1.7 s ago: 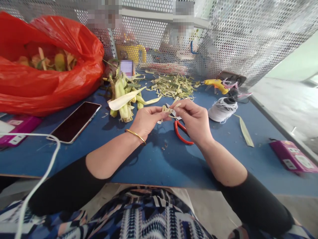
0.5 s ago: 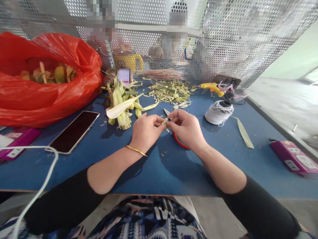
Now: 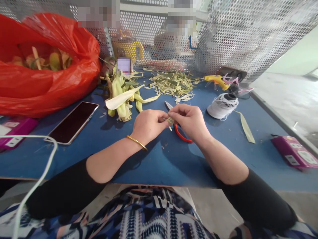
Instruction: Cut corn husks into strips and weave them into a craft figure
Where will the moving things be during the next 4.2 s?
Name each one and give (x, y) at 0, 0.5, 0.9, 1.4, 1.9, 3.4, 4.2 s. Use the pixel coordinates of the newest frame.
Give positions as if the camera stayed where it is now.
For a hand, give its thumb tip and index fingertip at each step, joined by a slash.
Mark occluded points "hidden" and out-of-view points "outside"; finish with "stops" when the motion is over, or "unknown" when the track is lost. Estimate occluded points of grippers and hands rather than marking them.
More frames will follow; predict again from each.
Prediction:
woven corn husk cross: (170, 120) (173, 121) (173, 123) (170, 114) (165, 100) (183, 68) (183, 68)
left hand: (171, 123)/(170, 122) (177, 127)/(178, 126) (182, 128)/(175, 133) (177, 119)/(171, 124) (171, 99)/(170, 102) (193, 69)/(189, 73) (188, 67)/(188, 67)
right hand: (170, 115)/(169, 117) (175, 108)/(175, 112) (171, 110)/(172, 114) (174, 109)/(177, 114) (169, 110)/(171, 116) (182, 79)/(183, 91) (196, 70)/(195, 72)

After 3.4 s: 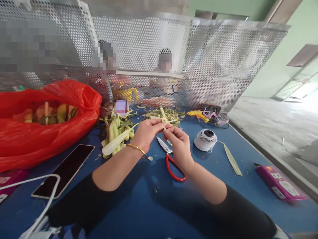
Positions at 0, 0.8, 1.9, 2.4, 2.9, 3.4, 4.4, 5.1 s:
woven corn husk cross: (164, 122) (164, 123) (171, 129) (165, 130) (169, 131) (168, 132) (164, 121) (166, 126)
left hand: (171, 124)/(170, 125) (168, 123)/(168, 121) (175, 131)/(171, 135) (172, 138)/(169, 143) (175, 137)/(168, 142) (173, 131)/(170, 137) (167, 123)/(166, 119) (166, 118)/(168, 127)
right hand: (164, 130)/(166, 139) (174, 124)/(174, 124) (173, 122)/(177, 130) (166, 129)/(166, 133) (172, 124)/(170, 127) (171, 122)/(175, 129) (171, 125)/(170, 133) (172, 124)/(173, 133)

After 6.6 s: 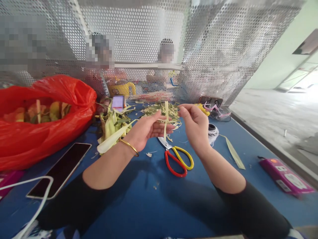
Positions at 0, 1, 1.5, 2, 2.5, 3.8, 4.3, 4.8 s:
woven corn husk cross: (166, 121) (161, 117) (163, 127) (153, 150) (152, 154) (149, 157) stops
long pale corn husk leaf: (234, 153) (234, 153) (234, 153) (235, 154) (235, 154) (143, 139) (146, 139) (146, 141)
left hand: (164, 109)/(171, 120) (162, 107)/(164, 116) (168, 126)/(164, 129) (159, 149)/(158, 146) (154, 155)/(156, 148) (152, 132)/(151, 135) (157, 137)/(155, 139) (153, 134)/(151, 136)
right hand: (182, 108)/(179, 111) (171, 121)/(172, 128) (171, 123)/(169, 129) (203, 138)/(200, 141) (234, 163)/(237, 165) (160, 138)/(164, 140) (160, 141)/(164, 146) (164, 139)/(168, 145)

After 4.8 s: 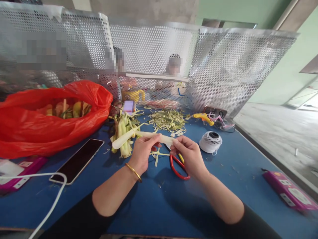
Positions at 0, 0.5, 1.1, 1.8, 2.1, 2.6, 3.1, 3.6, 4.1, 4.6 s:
long pale corn husk leaf: (160, 138) (164, 134) (162, 138) (153, 132) (157, 132) (159, 132) (163, 134) (165, 136) (172, 135) (141, 123)
left hand: (163, 135)/(161, 137) (154, 126)/(151, 133) (171, 137)/(167, 141) (163, 138)/(161, 140) (165, 140)/(163, 142) (165, 142)/(163, 144) (170, 145)/(164, 146) (169, 145)/(164, 147) (165, 145)/(163, 147) (144, 127)/(145, 128)
right hand: (173, 140)/(175, 146) (181, 133)/(183, 139) (170, 147)/(165, 147) (159, 144)/(161, 147) (161, 144)/(165, 149) (161, 145)/(165, 149) (161, 147)/(165, 152) (171, 141)/(172, 143) (222, 121)/(222, 119) (240, 115)/(235, 118)

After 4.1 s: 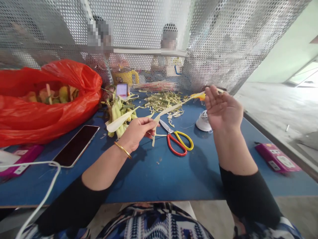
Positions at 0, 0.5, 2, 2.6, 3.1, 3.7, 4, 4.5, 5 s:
long pale corn husk leaf: (167, 111) (131, 99) (160, 94) (154, 97) (164, 120) (158, 106) (155, 104) (155, 104) (155, 108)
red and yellow scissors: (175, 137) (175, 137) (175, 137) (175, 137) (175, 137) (171, 133) (178, 120) (175, 117) (176, 116)
left hand: (161, 124)/(159, 127) (138, 107)/(139, 109) (172, 107)/(167, 110) (168, 100)/(164, 112) (174, 112)/(173, 114) (160, 106)/(159, 109) (154, 105)/(155, 108) (154, 105)/(153, 109) (157, 107)/(155, 112)
right hand: (222, 95)/(221, 93) (243, 85)/(236, 89) (169, 111)/(165, 113) (174, 105)/(171, 110) (177, 101)/(177, 105) (177, 137)/(174, 132) (174, 124)/(173, 120) (167, 123)/(170, 123) (167, 118)/(170, 124)

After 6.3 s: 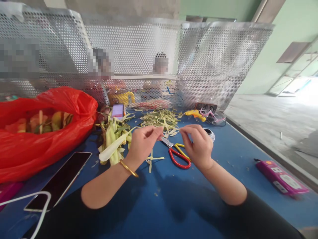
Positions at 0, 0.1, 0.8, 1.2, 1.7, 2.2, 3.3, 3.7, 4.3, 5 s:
long pale corn husk leaf: (160, 135) (168, 134) (163, 125) (164, 124) (167, 122) (166, 122) (168, 121) (167, 122) (162, 122) (164, 124)
left hand: (163, 128)/(163, 136) (169, 133)/(170, 141) (168, 135)/(166, 138) (170, 138)/(165, 138) (173, 139)/(168, 137) (171, 139)/(165, 138) (171, 140)/(167, 137) (171, 139)/(168, 137) (170, 138)/(166, 135) (169, 140)/(166, 138)
right hand: (184, 132)/(178, 133) (177, 139)/(171, 139) (168, 142)/(167, 140) (168, 140)/(169, 142) (171, 139)/(174, 139) (171, 138)/(176, 135) (172, 138)/(171, 142) (171, 138)/(172, 141) (173, 137)/(172, 137) (171, 140)/(168, 144)

